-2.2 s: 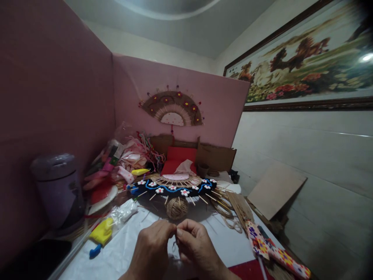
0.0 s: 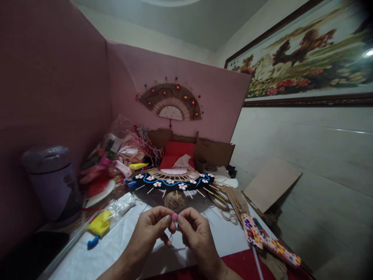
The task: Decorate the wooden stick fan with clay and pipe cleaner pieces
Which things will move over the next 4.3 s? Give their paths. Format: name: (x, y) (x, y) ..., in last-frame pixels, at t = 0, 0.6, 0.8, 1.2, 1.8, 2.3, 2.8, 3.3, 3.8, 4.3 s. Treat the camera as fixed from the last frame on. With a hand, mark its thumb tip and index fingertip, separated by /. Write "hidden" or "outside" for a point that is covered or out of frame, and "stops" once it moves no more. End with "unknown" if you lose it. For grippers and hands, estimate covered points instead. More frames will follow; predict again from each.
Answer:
pink pipe cleaner piece: (175, 218) (176, 219) (175, 218) (174, 217) (175, 219) (176, 220) (176, 224) (173, 226) (174, 220) (172, 227)
left hand: (176, 215)/(177, 220) (178, 217)/(177, 221) (176, 216)/(177, 221) (175, 217)/(176, 221) (176, 216)/(177, 217) (177, 221)/(178, 222) (172, 223)/(174, 230) (176, 219)/(172, 226) (175, 217)/(176, 220) (177, 217)/(171, 229)
right hand: (177, 215)/(178, 225) (177, 217)/(177, 226) (177, 218)/(176, 225) (176, 223)/(175, 230) (180, 226)/(176, 229) (180, 225)/(177, 227) (182, 227)/(176, 230) (178, 231)/(172, 234) (176, 222)/(177, 230) (175, 231)/(169, 225)

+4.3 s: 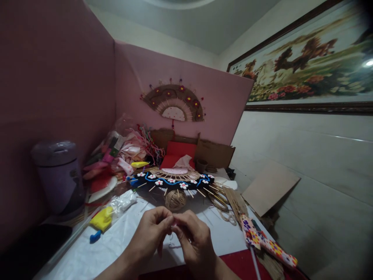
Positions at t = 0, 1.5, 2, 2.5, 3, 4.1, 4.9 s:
left hand: (179, 214)/(172, 226) (179, 216)/(170, 230) (179, 214)/(173, 229) (178, 212)/(175, 227) (181, 224)/(171, 231) (181, 217)/(175, 230) (183, 222)/(173, 231)
right hand: (177, 227)/(171, 221) (177, 228)/(175, 223) (177, 228)/(175, 234) (180, 224)/(175, 229) (182, 229)/(176, 232) (184, 233)/(179, 232) (180, 233)/(175, 246)

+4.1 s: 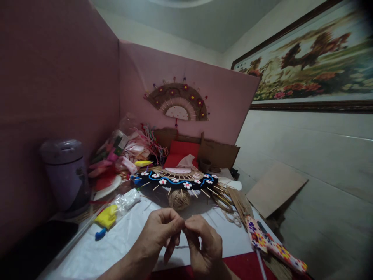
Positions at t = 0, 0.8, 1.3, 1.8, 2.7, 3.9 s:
pink pipe cleaner piece: hidden hidden (180, 215) (182, 215) (182, 217) (190, 218)
left hand: (186, 217)/(179, 230) (188, 222)/(177, 231) (182, 213)/(179, 224) (187, 215)/(183, 218) (185, 215)/(182, 220) (185, 219)/(180, 216)
right hand: (188, 233)/(184, 232) (185, 233)/(180, 246) (184, 218)/(179, 220) (187, 218)/(183, 219) (189, 218)/(184, 222) unknown

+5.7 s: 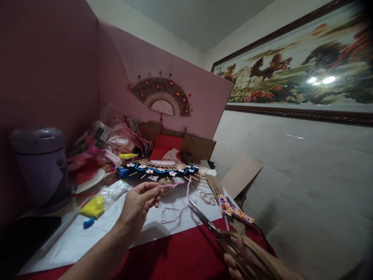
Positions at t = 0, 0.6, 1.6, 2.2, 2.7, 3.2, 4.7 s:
pink pipe cleaner piece: (168, 186) (169, 187) (184, 205) (188, 201) (182, 196) (173, 188) (177, 199)
gold-handled scissors: (219, 233) (215, 235) hidden (235, 233) (233, 236) (194, 230) (190, 226)
left hand: (163, 188)/(159, 186) (166, 190)/(162, 189) (168, 204)/(171, 204) (203, 222)/(203, 224) (194, 203)/(203, 206) (168, 187)/(164, 184) (179, 198)/(174, 201)
right hand: (230, 238)/(222, 241) (231, 257)/(215, 245) unknown

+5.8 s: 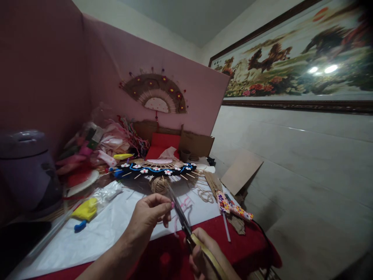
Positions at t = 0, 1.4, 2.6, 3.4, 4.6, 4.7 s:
pink pipe cleaner piece: (173, 205) (164, 201) (169, 204) (169, 202) (168, 195) (164, 190)
gold-handled scissors: (189, 231) (194, 208) stops
left hand: (174, 203)/(170, 206) (167, 198)/(161, 191) (171, 202)/(165, 201) (170, 198)/(169, 197) (168, 194)/(163, 203) (164, 192)/(160, 201)
right hand: (197, 247)/(189, 248) (164, 203)/(163, 201) (174, 205)/(172, 209) (174, 202)/(172, 207) (175, 196)/(170, 197) (171, 190)/(166, 192)

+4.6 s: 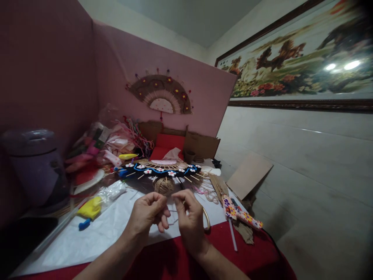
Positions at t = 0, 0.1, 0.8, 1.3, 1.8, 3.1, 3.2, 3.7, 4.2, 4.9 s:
pink pipe cleaner piece: (171, 198) (166, 191) (160, 196) (157, 197) (161, 196) stops
left hand: (170, 196)/(165, 205) (167, 193)/(163, 203) (165, 193)/(162, 204) (162, 194)/(162, 199) (165, 197)/(163, 205) (163, 199)/(163, 203) (162, 199)/(162, 204) (159, 199)/(164, 196) stops
right hand: (178, 199)/(172, 200) (174, 193)/(169, 194) (165, 199)/(159, 196) (163, 205)/(156, 201) (167, 198)/(161, 195) (169, 194)/(163, 194) (169, 194)/(163, 194) (168, 195)/(162, 195) (167, 195)/(161, 196) (164, 195)/(159, 197)

